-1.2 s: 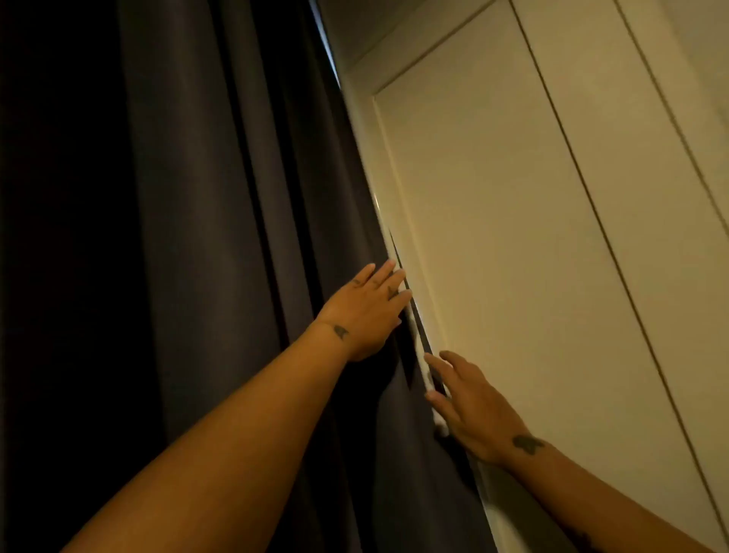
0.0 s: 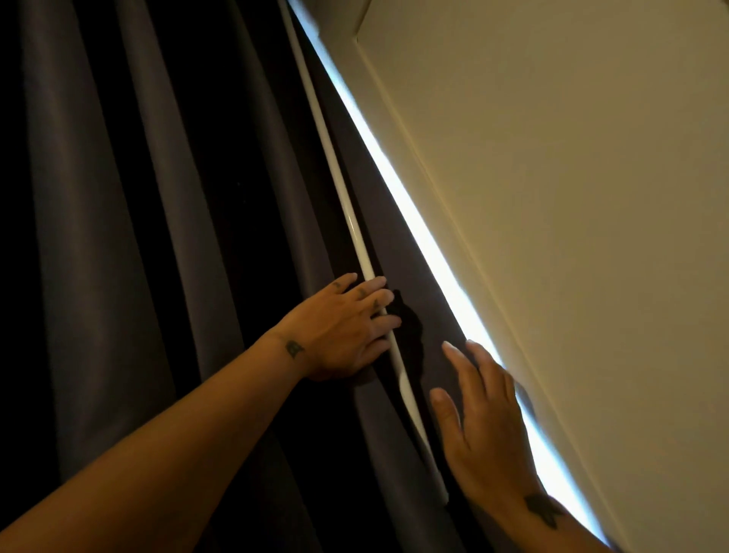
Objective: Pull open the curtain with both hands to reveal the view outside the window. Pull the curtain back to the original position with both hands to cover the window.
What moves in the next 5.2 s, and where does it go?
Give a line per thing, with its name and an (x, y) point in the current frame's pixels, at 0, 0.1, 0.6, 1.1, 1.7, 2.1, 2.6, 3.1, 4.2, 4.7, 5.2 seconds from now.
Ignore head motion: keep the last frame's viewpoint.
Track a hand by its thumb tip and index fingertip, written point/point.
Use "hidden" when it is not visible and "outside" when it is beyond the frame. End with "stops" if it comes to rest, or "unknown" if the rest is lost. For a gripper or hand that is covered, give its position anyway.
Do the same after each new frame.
dark gray-purple curtain with wand: (216, 262) (210, 268) (210, 281) (208, 283) (161, 251) (121, 370) (46, 422) outside hidden hidden hidden
left hand: (394, 338)/(405, 310) (391, 340)/(401, 311) (392, 333)/(415, 288) (387, 331)/(384, 312) (361, 306)/(357, 299) (306, 338)/(293, 339) (264, 381)/(279, 351) (146, 421)/(171, 382) outside unknown
right hand: (431, 383)/(443, 341) (430, 380)/(446, 342) (387, 408)/(405, 364) (369, 414)/(393, 362) (288, 417)/(341, 334) (270, 520)/(339, 420) (242, 541)/(274, 468) outside/(160, 526) unknown

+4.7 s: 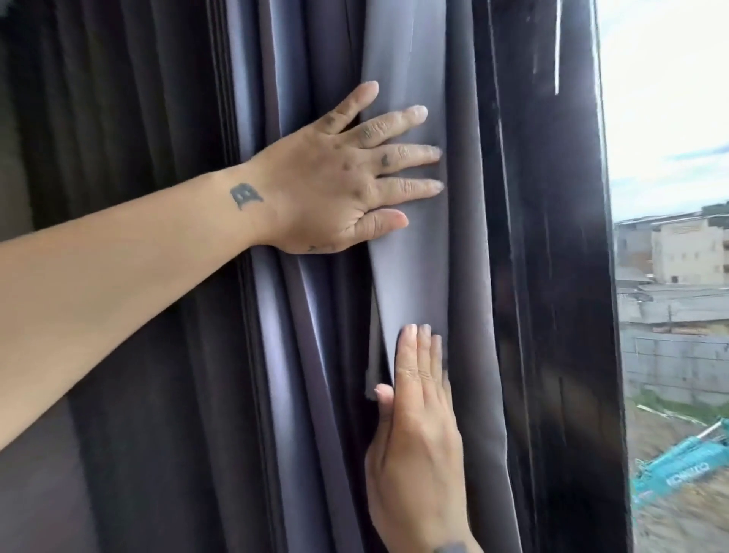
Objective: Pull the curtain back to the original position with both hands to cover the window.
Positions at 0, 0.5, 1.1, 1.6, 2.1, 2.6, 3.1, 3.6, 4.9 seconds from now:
dark gray-purple curtain with wand: (325, 285) (221, 294) (161, 301) (132, 307) (120, 302) (107, 296) (98, 307) (97, 314) (65, 306)
left hand: (403, 216)/(432, 174) (314, 214)/(343, 177) (213, 256)/(237, 226) (183, 258)/(209, 227) (162, 260)/(184, 232) (140, 266)/(153, 244) (129, 272)/(143, 250) (129, 274)/(141, 253) (87, 281)/(98, 262)
right hand: (392, 367)/(405, 328) (301, 342)/(323, 306) (219, 352)/(234, 325) (174, 347)/(195, 321) (151, 340)/(170, 317) (125, 330)/(149, 312) (119, 334)/(138, 319) (121, 336)/(136, 321) (76, 327)/(95, 320)

